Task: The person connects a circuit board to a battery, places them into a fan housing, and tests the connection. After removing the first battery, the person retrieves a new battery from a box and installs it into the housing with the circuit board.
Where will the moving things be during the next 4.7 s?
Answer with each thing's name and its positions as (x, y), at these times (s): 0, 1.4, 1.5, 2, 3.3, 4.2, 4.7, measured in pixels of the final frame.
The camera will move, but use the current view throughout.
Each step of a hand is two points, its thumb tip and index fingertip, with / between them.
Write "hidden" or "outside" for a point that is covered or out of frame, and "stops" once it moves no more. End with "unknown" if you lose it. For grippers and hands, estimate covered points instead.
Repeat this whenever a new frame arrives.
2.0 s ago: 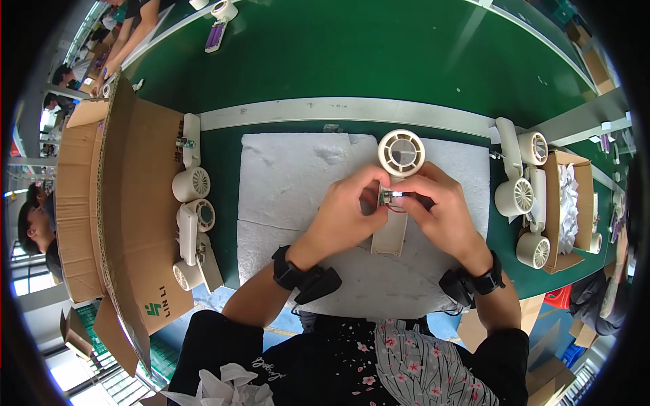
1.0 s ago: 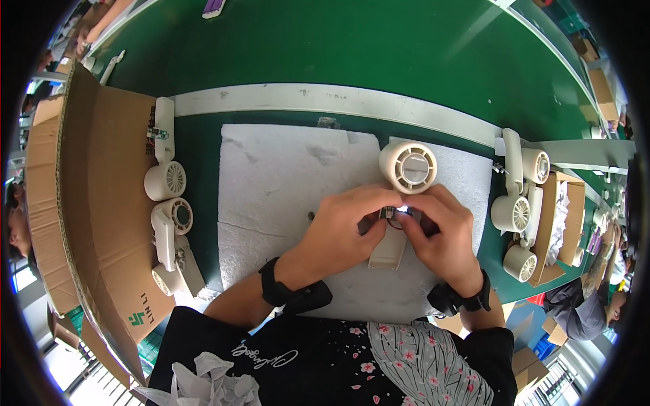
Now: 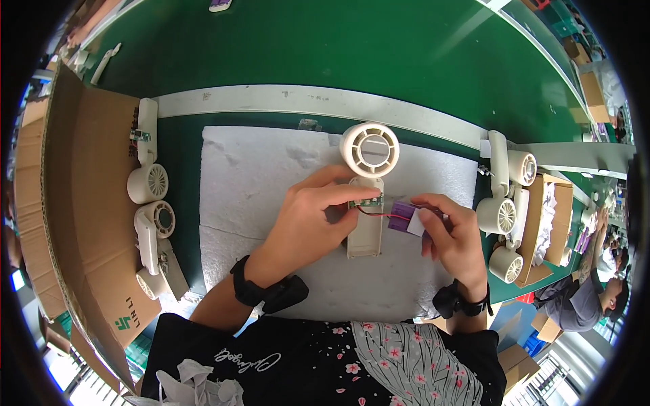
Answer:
purple battery pack: (405, 217) (398, 210) (398, 210) (401, 211) (392, 265) (367, 238) (361, 231)
small green circuit board: (370, 201) (349, 196) (349, 196) (352, 196) (365, 200) hidden hidden
left hand: (350, 211)/(374, 193) (332, 206)/(347, 185) (332, 207)/(347, 185) (336, 207)/(350, 185) (349, 214)/(367, 192) (345, 216)/(372, 193) (340, 214)/(360, 192)
right hand: (411, 239)/(413, 212) (388, 243)/(395, 228) (387, 243)/(395, 228) (412, 228)/(414, 221) (399, 302)/(375, 230) (375, 270)/(370, 228) (366, 259)/(370, 233)

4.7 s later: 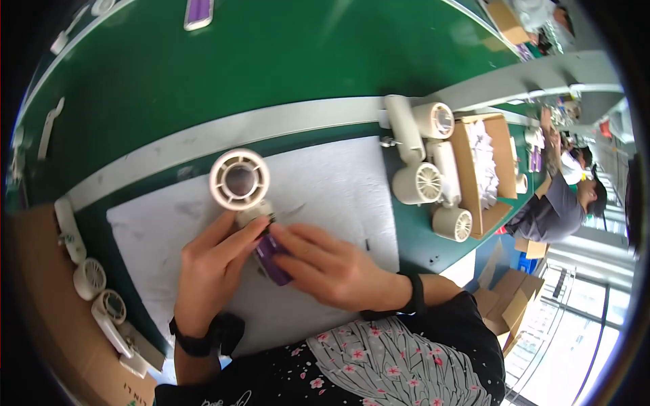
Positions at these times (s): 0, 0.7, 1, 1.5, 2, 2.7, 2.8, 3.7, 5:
white handheld fan housing: (253, 213) (255, 210) (249, 229) (245, 49) (590, 66) stops
purple battery pack: (272, 258) (275, 258) (277, 259) (249, 76) (307, 47) stops
white handheld fan housing: hidden hidden hidden hidden hidden (390, 253) (316, 257) (304, 255) (303, 262)
small green circuit board: hidden hidden hidden hidden hidden (382, 230) (299, 244) (280, 244) (278, 249)
left hand: (251, 245)/(259, 219) (257, 258)/(250, 209) (267, 254)/(264, 207) (225, 203)/(200, 159) (243, 188)/(233, 160) unknown
right hand: (298, 276)/(287, 253) (281, 271)/(256, 232) (291, 272)/(260, 242) (286, 160)/(281, 103) (527, 173)/(537, 167) (430, 244)/(435, 210) (369, 245)/(353, 221) (343, 244)/(330, 229) (343, 251)/(329, 234)

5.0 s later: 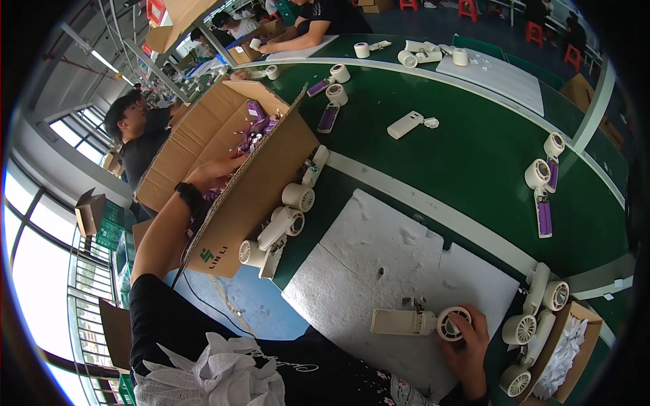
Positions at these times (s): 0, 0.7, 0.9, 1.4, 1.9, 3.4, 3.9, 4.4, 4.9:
bunch of purple battery packs: hidden hidden hidden hidden hidden (249, 154) (239, 159) (232, 159) (185, 143)
left hand: (247, 159)/(250, 156) (253, 159)/(262, 162) (249, 158)/(265, 160) (254, 158)/(270, 161) (265, 153)/(278, 156) (256, 156)/(259, 149) (241, 160)/(245, 149) (232, 162)/(235, 149) (188, 142)/(194, 140)

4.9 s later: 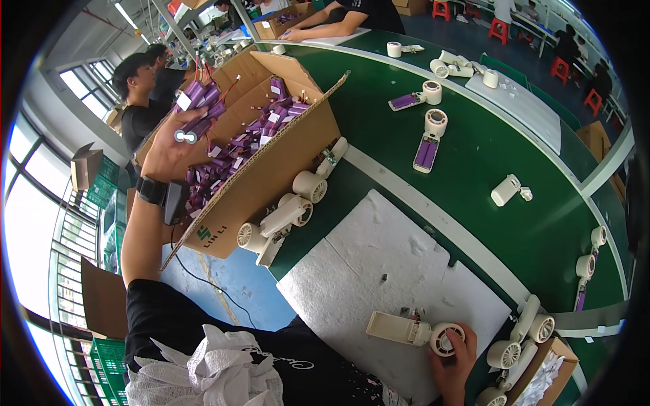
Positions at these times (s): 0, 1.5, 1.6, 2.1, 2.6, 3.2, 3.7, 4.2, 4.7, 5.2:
white handheld fan housing: (416, 333) (417, 337) (416, 337) (415, 336) (413, 337) (412, 333) (433, 330) (433, 295) stops
bunch of purple battery packs: (199, 109) (343, 215) (349, 218) (342, 218) (337, 205) (329, 207) stops
purple battery pack: hidden (448, 203) (448, 203) (448, 203) (448, 203) (435, 230) (425, 251) (444, 285) (457, 315) (439, 333)
small green circuit board: (418, 315) (418, 319) (418, 320) (415, 318) (413, 319) (412, 314) (438, 313) (419, 284) (419, 284) (415, 301)
left hand: (203, 109)/(209, 108) (338, 229)/(341, 201) (333, 232)/(340, 201) (334, 236)/(346, 204) (338, 231)/(345, 199) (500, 238)/(495, 233) (440, 212)/(438, 237) (438, 239)/(436, 257) (419, 294)/(429, 276) (408, 314)/(418, 301)
right hand: (432, 353)/(449, 332) (432, 358)/(449, 337) (432, 358)/(448, 337) (430, 356)/(445, 337) (430, 356)/(446, 336) (428, 352)/(442, 333) (448, 345)/(470, 316) (464, 287)/(464, 246) (439, 306)/(452, 303) (425, 317)/(434, 325)

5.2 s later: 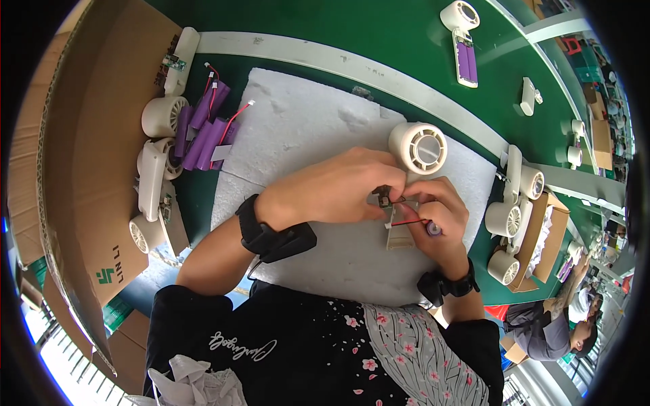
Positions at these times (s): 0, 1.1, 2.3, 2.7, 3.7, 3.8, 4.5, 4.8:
purple battery pack: (433, 227) (418, 230) (432, 224) (425, 223) (425, 208) stops
small green circuit board: (384, 196) (395, 192) (387, 186) (379, 179) (398, 180) (400, 183) (408, 187) (409, 187)
left hand: (383, 215)/(389, 195) (384, 201)/(404, 196) (389, 204)/(391, 195) (369, 197)/(387, 185) (380, 193)/(403, 175) (378, 192)/(408, 176) (384, 189)/(407, 177) (385, 187)/(410, 178)
right hand: (403, 207)/(421, 216) (397, 218)/(401, 216) (401, 205)/(403, 194) (398, 205)/(399, 194) (398, 204)/(406, 194) (398, 203)/(410, 187) (400, 193)/(420, 183) (397, 196)/(421, 181)

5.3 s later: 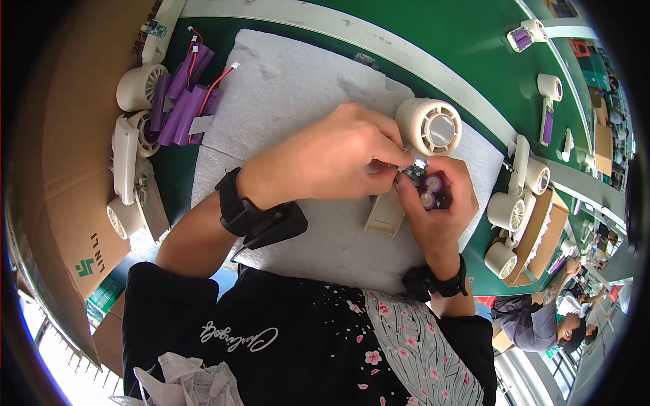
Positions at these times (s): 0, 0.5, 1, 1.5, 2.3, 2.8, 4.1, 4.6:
white handheld fan housing: (410, 163) (411, 163) (415, 163) (418, 162) (414, 161) (413, 163) (400, 130) (402, 133)
purple battery pack: (435, 191) (437, 188) (442, 194) (438, 197) (435, 198) (439, 194) (420, 171) (421, 169)
small green circuit board: (414, 170) (415, 168) (414, 172) (410, 173) (407, 169) hidden (390, 143) (398, 145)
left hand: (384, 170)/(410, 163) (388, 169)/(410, 159) (395, 186)/(410, 159) (392, 184)/(408, 158) (392, 177)/(403, 159) (392, 175)/(423, 168) (374, 144)/(409, 134) (378, 148)/(412, 138)
right hand: (403, 178)/(428, 161) (403, 177)/(424, 159) (415, 181)/(431, 169) (411, 184)/(425, 172) (408, 180)/(420, 166) (410, 178)/(424, 165) (433, 186)/(440, 176) (431, 185)/(437, 177)

